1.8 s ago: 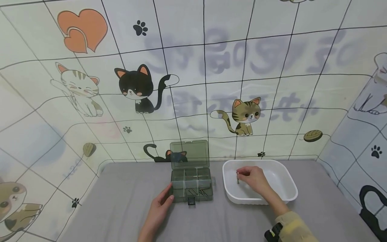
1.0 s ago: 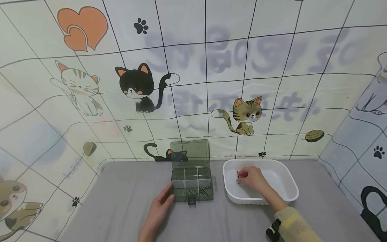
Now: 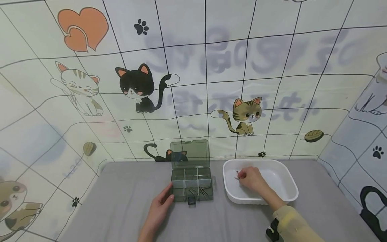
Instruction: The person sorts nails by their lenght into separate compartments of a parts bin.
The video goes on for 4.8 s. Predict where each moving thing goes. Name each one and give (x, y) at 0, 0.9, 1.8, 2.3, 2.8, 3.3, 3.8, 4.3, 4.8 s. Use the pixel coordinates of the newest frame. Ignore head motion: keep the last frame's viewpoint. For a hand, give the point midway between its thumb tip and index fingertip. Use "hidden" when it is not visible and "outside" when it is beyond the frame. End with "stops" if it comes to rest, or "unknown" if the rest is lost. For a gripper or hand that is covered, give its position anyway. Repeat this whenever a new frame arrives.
small metal nail: (237, 179) (238, 175) (204, 177) (193, 181) hidden hidden hidden hidden hidden
right hand: (242, 181) (239, 172) (208, 177) (196, 183) (196, 182) (209, 175) (229, 171) (239, 172) (240, 176)

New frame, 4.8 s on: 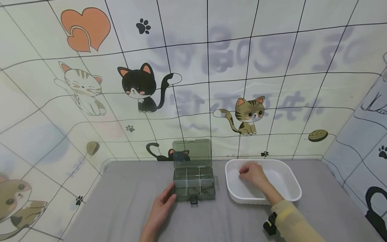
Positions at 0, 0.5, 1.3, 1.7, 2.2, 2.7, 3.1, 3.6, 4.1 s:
small metal nail: hidden (240, 173) (240, 174) (238, 172) (231, 172) (218, 175) (209, 178) (198, 181) hidden
right hand: (243, 176) (246, 176) (243, 176) (242, 174) (235, 174) (222, 176) (213, 179) (202, 183) (198, 185)

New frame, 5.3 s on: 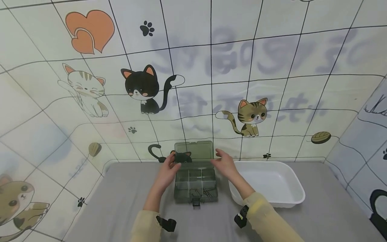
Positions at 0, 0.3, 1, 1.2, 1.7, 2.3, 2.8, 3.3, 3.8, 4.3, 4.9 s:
left hand: (179, 158) (181, 154) (179, 160) (180, 162) (182, 173) (181, 182) (182, 185) stops
right hand: (216, 154) (212, 152) (213, 153) (212, 160) (208, 176) (209, 188) (210, 193) (209, 193) (209, 194) (203, 196) (200, 199)

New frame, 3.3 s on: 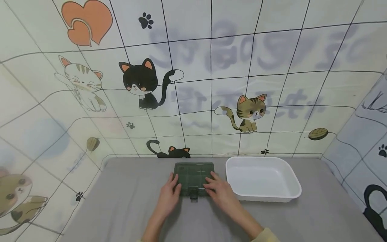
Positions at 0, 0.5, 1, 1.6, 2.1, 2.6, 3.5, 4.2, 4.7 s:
right hand: (207, 188) (207, 189) (201, 192) (199, 195) (198, 196) (197, 194) (195, 189) stops

